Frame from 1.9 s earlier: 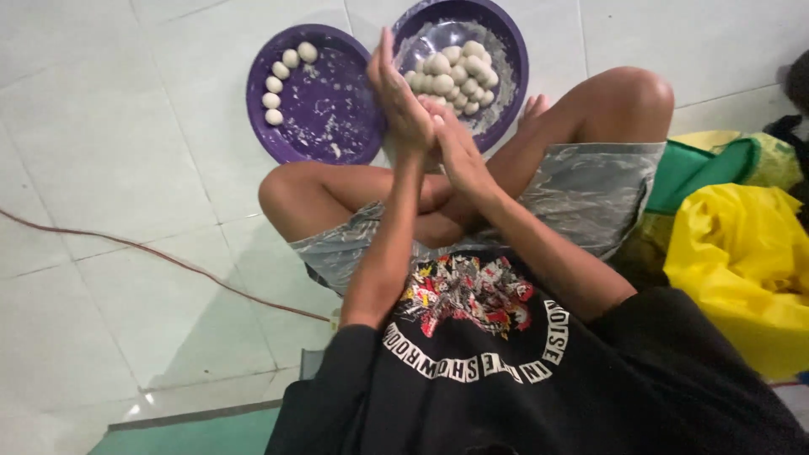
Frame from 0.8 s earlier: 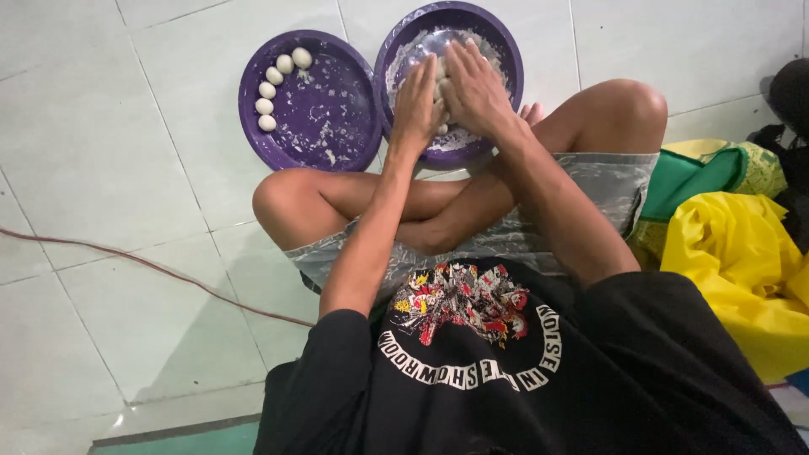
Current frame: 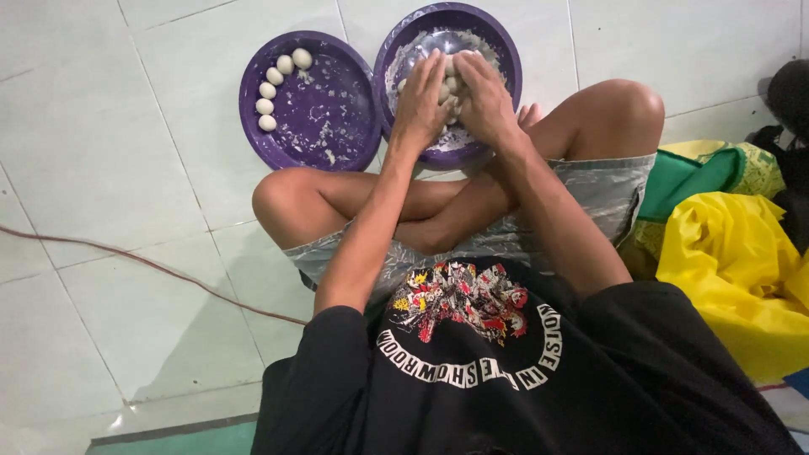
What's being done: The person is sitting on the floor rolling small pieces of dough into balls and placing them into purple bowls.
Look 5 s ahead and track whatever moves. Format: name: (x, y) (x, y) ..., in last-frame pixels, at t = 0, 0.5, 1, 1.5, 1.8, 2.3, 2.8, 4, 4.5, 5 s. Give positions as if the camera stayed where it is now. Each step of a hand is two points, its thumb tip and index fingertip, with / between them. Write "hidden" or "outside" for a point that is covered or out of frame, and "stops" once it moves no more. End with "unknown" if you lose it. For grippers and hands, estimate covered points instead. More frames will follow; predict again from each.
white dough ball: (267, 123) (284, 135) (305, 122) (422, 121) (459, 114) (452, 136) (447, 145) (403, 160) (462, 125) (473, 106)
left hand: (467, 98)/(445, 54) (321, 124)/(294, 105) (313, 117)/(302, 113) (391, 87)/(388, 70) (437, 77)/(431, 46) (439, 103)/(432, 69) (444, 108)/(431, 77) (365, 115)/(357, 86) (380, 102)/(378, 79) (391, 94)/(395, 70)
right hand: (464, 86)/(453, 56) (363, 129)/(342, 112) (345, 113)/(333, 105) (423, 109)/(411, 73) (451, 94)/(447, 66) (443, 103)/(429, 101) (427, 99)/(420, 131) (403, 150)/(384, 133) (463, 124)/(454, 117) (467, 102)/(469, 87)

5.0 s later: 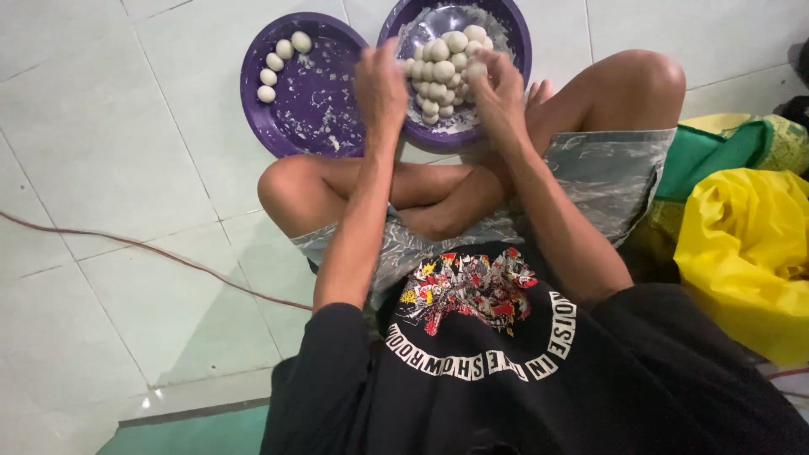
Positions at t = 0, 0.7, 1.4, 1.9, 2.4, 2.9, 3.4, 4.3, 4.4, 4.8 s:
white dough ball: (477, 72) (452, 53) hidden hidden hidden hidden hidden hidden hidden hidden
white dough ball: (301, 42) (301, 42) (295, 29) (306, 42) (362, 104) (467, 90) (460, 98) (427, 104) (437, 105) (426, 103)
left hand: (392, 64)/(396, 37) (439, 66)/(422, 34) (305, 69)/(300, 56) (309, 76)/(306, 63) (324, 72)/(326, 61) (425, 58)/(427, 33) (445, 63)/(439, 24) (425, 73)/(403, 49) (424, 77)/(402, 47) (414, 84)/(411, 43)
right hand: (472, 69)/(474, 52) (445, 64)/(448, 34) (319, 65)/(301, 26) (311, 65)/(312, 54) (364, 80)/(360, 85) (469, 58)/(462, 35) (438, 51)/(427, 81) (422, 70)/(403, 86) (443, 68)/(415, 61) (412, 91)/(396, 87)

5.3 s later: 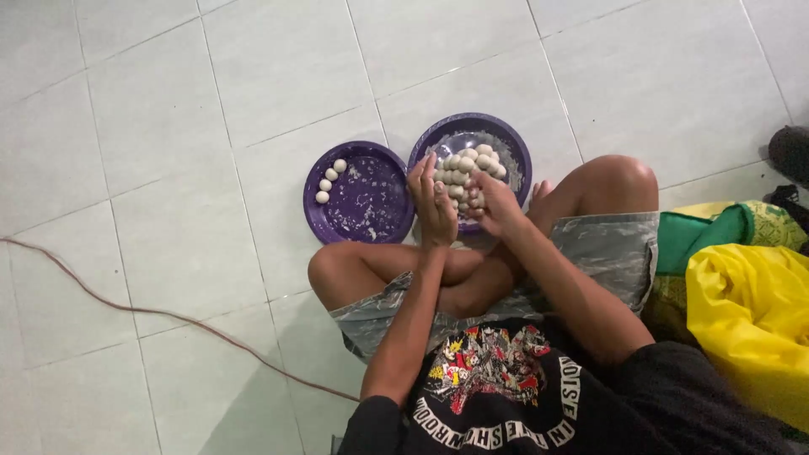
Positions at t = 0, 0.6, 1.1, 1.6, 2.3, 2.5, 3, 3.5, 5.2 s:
white dough ball: (475, 193) (515, 149) (480, 148) (470, 149) hidden hidden hidden hidden hidden
white dough ball: (322, 197) (322, 197) (322, 197) (322, 197) (322, 197) (322, 197) (322, 197) (322, 197) (467, 203)
left hand: (437, 184)/(436, 153) (451, 177)/(437, 150) (458, 171)/(454, 146) (455, 167)/(451, 147) (452, 154)/(451, 138) (453, 153)/(453, 137) (381, 176)/(384, 161) (347, 198)/(345, 186) (463, 175)/(458, 146)
right hand: (473, 169)/(471, 181) (515, 149)/(520, 137) (476, 156)/(485, 137) (470, 164)/(470, 138) (474, 151)/(474, 133) (469, 153)/(463, 139) (406, 175)/(395, 164) (354, 202)/(350, 194) (466, 177)/(447, 174)

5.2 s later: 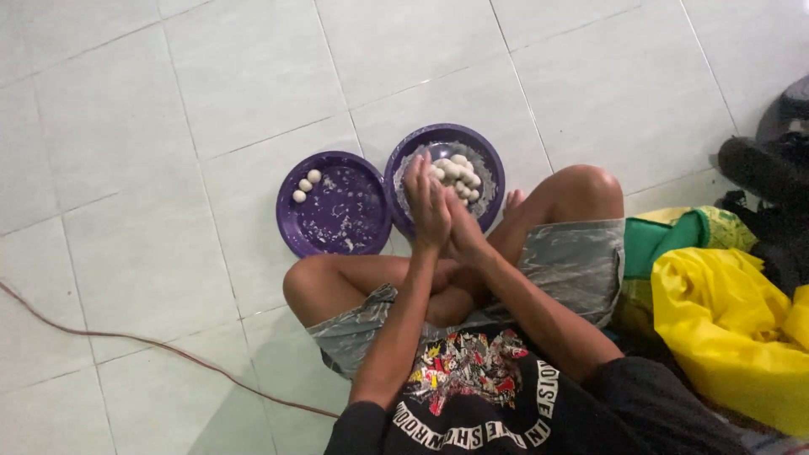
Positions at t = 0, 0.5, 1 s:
white dough ball: (444, 212) (444, 200) (472, 178)
left hand: (439, 185)/(435, 157) (410, 188)/(406, 164) (423, 241)/(423, 226)
right hand: (441, 186)/(425, 184) (447, 182)/(439, 193) (470, 174)/(460, 177)

